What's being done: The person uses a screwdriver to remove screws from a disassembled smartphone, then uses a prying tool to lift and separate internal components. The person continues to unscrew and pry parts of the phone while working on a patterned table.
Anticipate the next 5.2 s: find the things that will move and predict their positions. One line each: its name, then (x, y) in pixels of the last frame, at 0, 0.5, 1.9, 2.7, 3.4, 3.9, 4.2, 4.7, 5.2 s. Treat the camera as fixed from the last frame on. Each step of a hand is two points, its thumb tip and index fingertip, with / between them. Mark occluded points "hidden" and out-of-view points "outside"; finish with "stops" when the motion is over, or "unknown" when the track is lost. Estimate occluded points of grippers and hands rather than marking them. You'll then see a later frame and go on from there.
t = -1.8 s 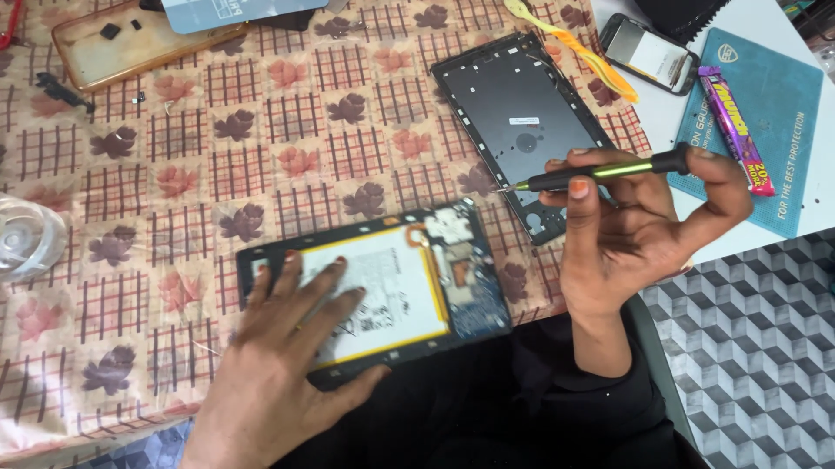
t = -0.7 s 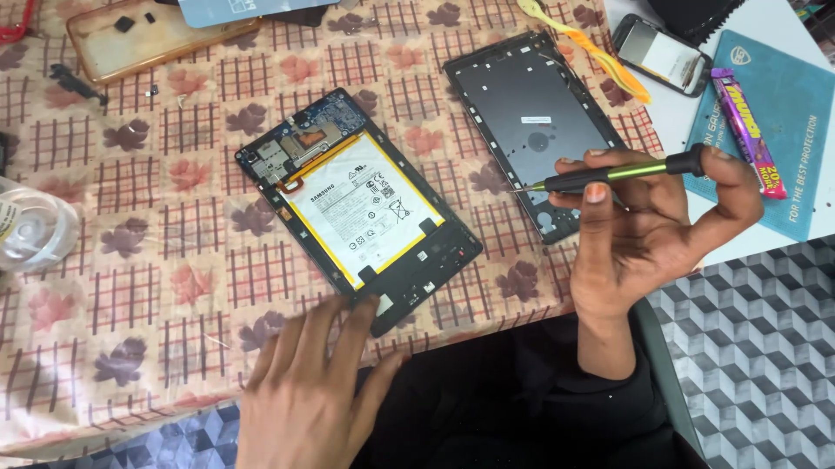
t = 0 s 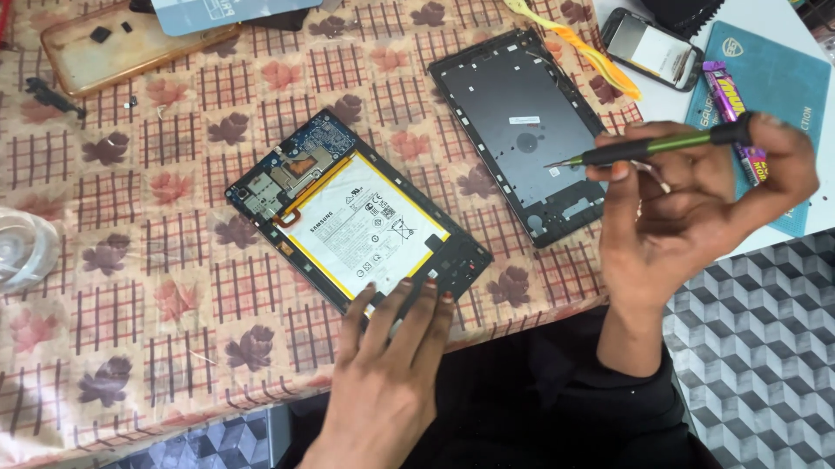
black and green screwdriver: (655, 146) (597, 165) (567, 201) (565, 198) (563, 197) (563, 198) (561, 196) (546, 198) (508, 199)
left hand: (421, 346)/(439, 303) (447, 342)/(452, 299) (504, 339)/(474, 267) (503, 334)/(474, 270) (502, 332)/(476, 271) (499, 334)/(474, 272) stops
right hand: (619, 156)/(738, 147) (572, 180)/(659, 144) (534, 214)/(631, 173) (531, 213)/(626, 172) (529, 210)/(626, 172) (531, 211)/(626, 174) (527, 210)/(621, 173) (520, 212)/(594, 166) (498, 215)/(548, 154)

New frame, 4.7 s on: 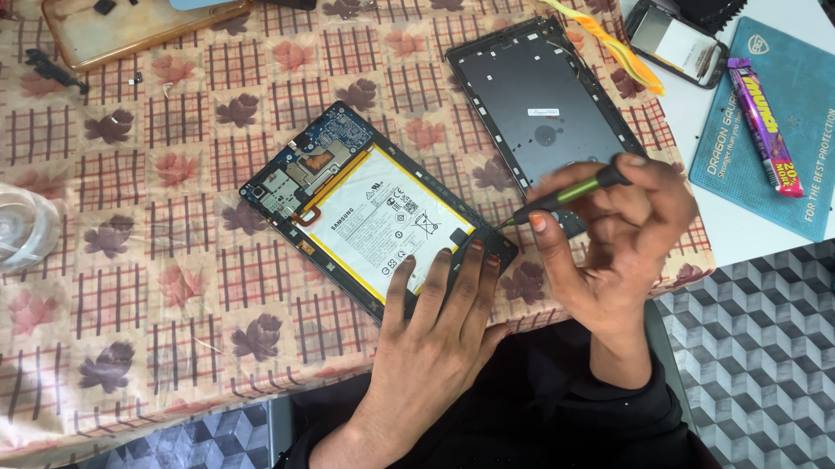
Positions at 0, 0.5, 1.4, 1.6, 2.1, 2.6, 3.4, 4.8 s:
black and green screwdriver: (566, 197) (527, 197) (519, 190) (502, 225) (538, 209) (525, 212) (619, 161) (563, 216)
left hand: (506, 335)/(484, 273) (503, 331)/(482, 270) (506, 332)/(482, 268) (494, 341)/(476, 278) (477, 353)/(457, 297) (449, 337)/(453, 304) (449, 339)/(454, 309) (456, 330)/(460, 289)
right hand: (537, 210)/(620, 165) (515, 213)/(575, 151) (493, 199)/(549, 155) (471, 240)/(525, 206) (517, 216)/(580, 172) (503, 231)/(570, 192) (589, 177)/(694, 155) (531, 235)/(628, 178)

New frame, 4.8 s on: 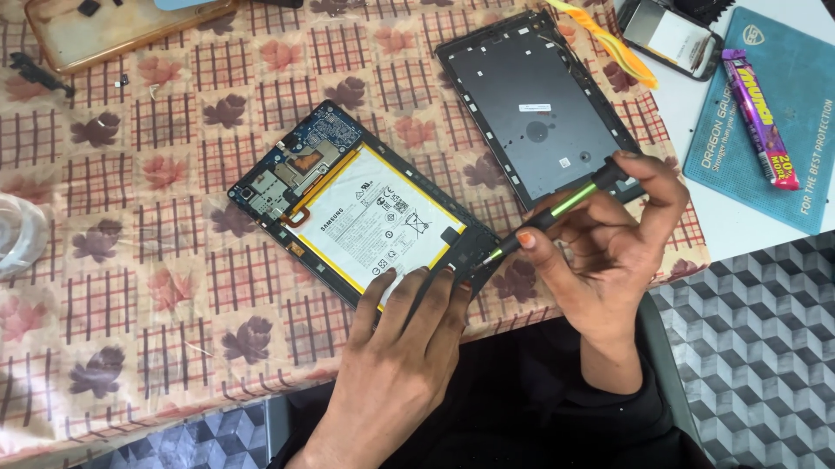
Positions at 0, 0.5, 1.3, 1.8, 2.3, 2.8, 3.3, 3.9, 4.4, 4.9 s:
black and green screwdriver: (558, 211) (559, 221) (557, 221) (560, 221) (523, 297) (524, 286) (525, 292) (520, 263) (710, 169) (664, 183)
left hand: (452, 327)/(454, 286) (455, 327)/(452, 295) (454, 327)/(458, 287) (457, 325)/(454, 289) (450, 329)/(450, 297) (446, 329)/(450, 304) (449, 333)/(449, 301) (447, 330)/(451, 302) (448, 333)/(461, 293) (449, 330)/(462, 291)
right hand: (526, 231)/(623, 172) (531, 239)/(617, 180) (530, 241)/(612, 181) (533, 245)/(615, 186) (511, 311)/(539, 265) (522, 318)/(561, 269) (491, 321)/(560, 282) (492, 302)/(558, 235) (661, 190)/(832, 175) (618, 202)/(742, 174)

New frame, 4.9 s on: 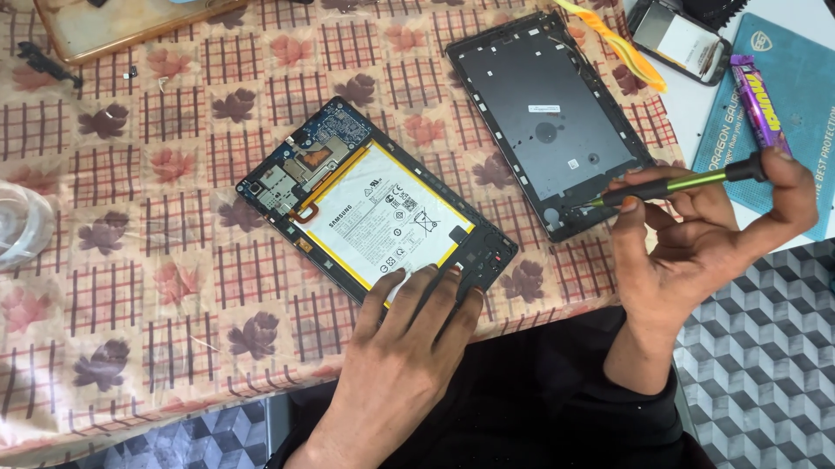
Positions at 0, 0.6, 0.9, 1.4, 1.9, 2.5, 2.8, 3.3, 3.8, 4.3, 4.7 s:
black and green screwdriver: (672, 186) (609, 240) (599, 237) (598, 236) (595, 239) (602, 236) (602, 235) (601, 235) (592, 244) (535, 264) (546, 305)
right hand: (625, 204)/(752, 179) (578, 249)/(707, 203) (558, 248)/(675, 208) (556, 251)/(674, 195) (552, 252)/(669, 204) (561, 249)/(677, 199) (563, 250)/(681, 194) (561, 251)/(679, 198) (566, 259)/(653, 223) (525, 288)/(564, 246) (536, 316)/(569, 304)

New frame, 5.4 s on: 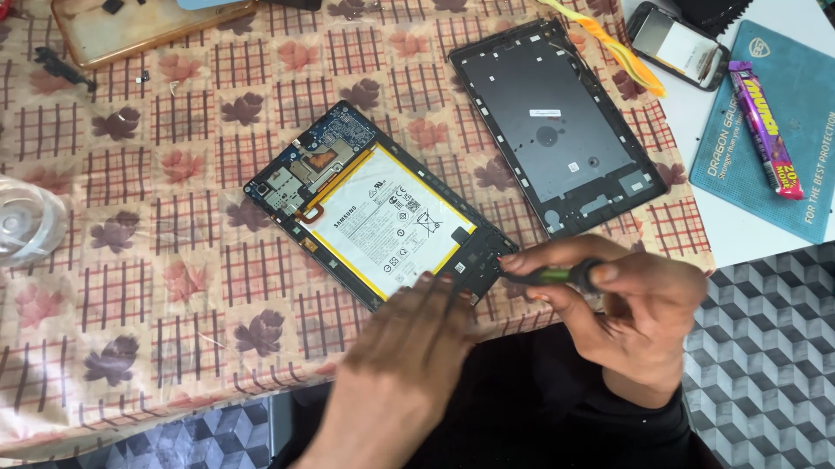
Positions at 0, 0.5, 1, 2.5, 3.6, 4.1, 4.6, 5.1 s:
black and green screwdriver: (552, 276) (562, 268) (563, 282) (673, 159) (696, 208) (551, 242) (534, 243) (531, 244)
left hand: (453, 331)/(452, 299) (429, 371)/(413, 316) (414, 357)/(419, 340) (420, 358)/(414, 351) (436, 341)/(438, 332) (424, 342)/(436, 319) stops
right hand: (552, 294)/(593, 261) (528, 295)/(610, 258) (557, 300)/(614, 267) (659, 169)/(783, 168) (656, 206)/(819, 203) (520, 250)/(597, 236) (502, 251)/(590, 254) (499, 254)/(592, 256)

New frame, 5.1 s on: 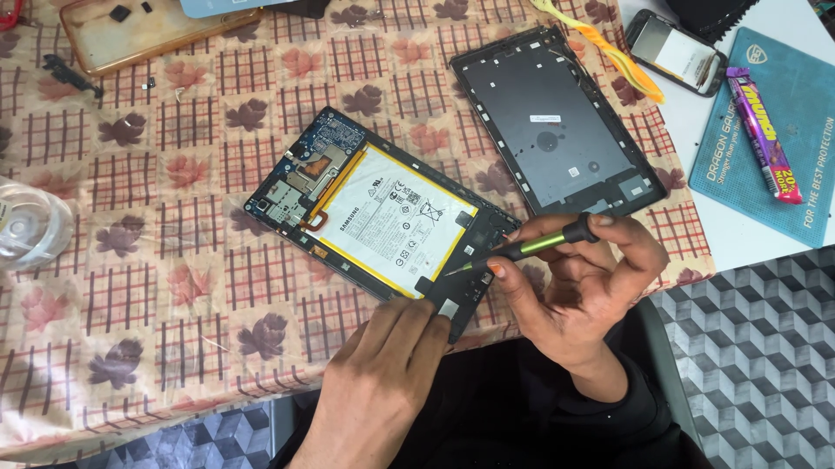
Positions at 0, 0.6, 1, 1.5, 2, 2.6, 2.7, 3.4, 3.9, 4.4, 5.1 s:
opened Samsung tablet with white battery: (382, 221) (382, 220) (382, 221) (386, 219) (385, 222) (386, 224) (385, 225) (383, 228) (387, 234) (383, 234) (374, 237)
black and green screwdriver: (528, 248) (530, 246) (527, 248) (493, 271) (482, 287) (477, 292) (483, 292) (501, 261) (491, 268) (506, 261) (482, 245)
left hand: (423, 347)/(432, 323) (423, 344)/(433, 320) (423, 346)/(434, 320) (473, 345)/(442, 320) (489, 358)/(440, 326) (461, 359)/(442, 332) (461, 359)/(442, 332) (457, 356)/(445, 340) (456, 361)/(445, 336) (450, 373)/(444, 337) (419, 359)/(421, 334)
right hand: (498, 258)/(588, 258) (501, 258)/(586, 261) (497, 259)/(593, 231) (472, 288)/(532, 260) (459, 301)/(511, 270) (457, 311)/(502, 281) (446, 299)/(507, 272) (498, 275)/(559, 225) (493, 286)/(527, 240) (485, 277)/(553, 223) (471, 269)/(525, 208)

